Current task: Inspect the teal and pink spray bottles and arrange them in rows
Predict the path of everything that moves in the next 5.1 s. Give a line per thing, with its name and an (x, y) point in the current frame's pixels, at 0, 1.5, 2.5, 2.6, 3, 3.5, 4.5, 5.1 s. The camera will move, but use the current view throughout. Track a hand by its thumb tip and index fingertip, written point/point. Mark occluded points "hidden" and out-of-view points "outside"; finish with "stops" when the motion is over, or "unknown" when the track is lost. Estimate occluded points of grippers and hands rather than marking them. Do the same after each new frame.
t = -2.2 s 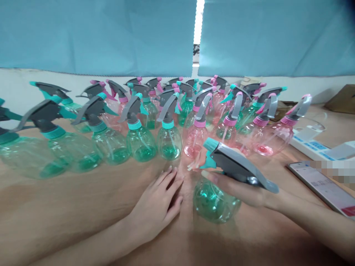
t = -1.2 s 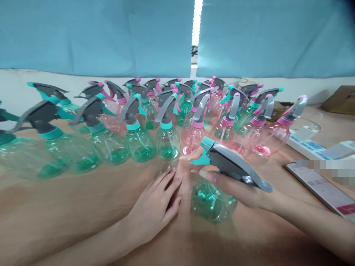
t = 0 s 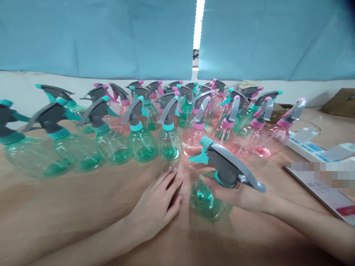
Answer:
right hand: (203, 177)/(184, 166) (207, 179)/(202, 180) (202, 177)/(190, 167) (203, 177)/(187, 163) (204, 177)/(184, 163) (201, 179)/(185, 155) (202, 178)/(185, 157) (205, 177)/(204, 183)

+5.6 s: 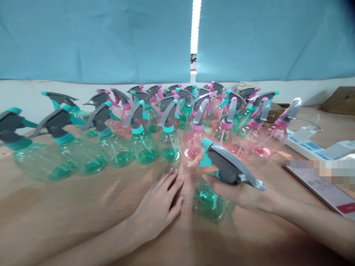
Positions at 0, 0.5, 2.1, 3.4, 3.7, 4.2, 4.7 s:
teal spray bottle with grey head: (216, 185) (216, 185) outside (7, 174) (1, 174) (9, 171) (7, 164)
teal spray bottle with grey head: (32, 155) (32, 155) (32, 155) (41, 169) (37, 173) (27, 182) (30, 224)
left hand: (180, 196)/(184, 180) (179, 196)/(185, 180) outside (3, 179)/outside outside outside outside
right hand: (208, 178)/(201, 178) (207, 178)/(190, 157) outside (4, 175)/(29, 155) outside/(25, 163) outside/(17, 172) outside/(19, 218)

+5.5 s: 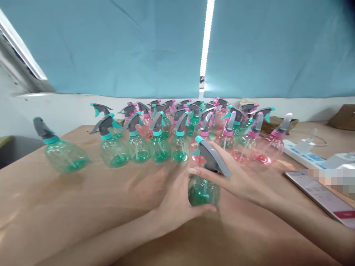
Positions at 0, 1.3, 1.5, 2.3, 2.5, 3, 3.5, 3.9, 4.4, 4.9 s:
teal spray bottle with grey head: (206, 177) (204, 163) (204, 162) (205, 161) (204, 160) (207, 159) stops
left hand: (218, 212)/(203, 162) (194, 199)/(192, 175) (193, 198)/(191, 176) stops
right hand: (193, 170)/(196, 155) (204, 160)/(192, 148) (205, 159)/(191, 151) (207, 161)/(199, 156) (206, 159)/(203, 158) (205, 157)/(208, 157) (205, 160)/(194, 149) stops

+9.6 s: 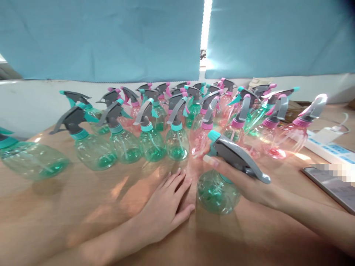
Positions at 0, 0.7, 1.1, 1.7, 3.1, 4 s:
right hand: (205, 161)/(206, 163) (208, 160)/(194, 151) (210, 163)/(195, 144) (211, 164)/(196, 153) unknown

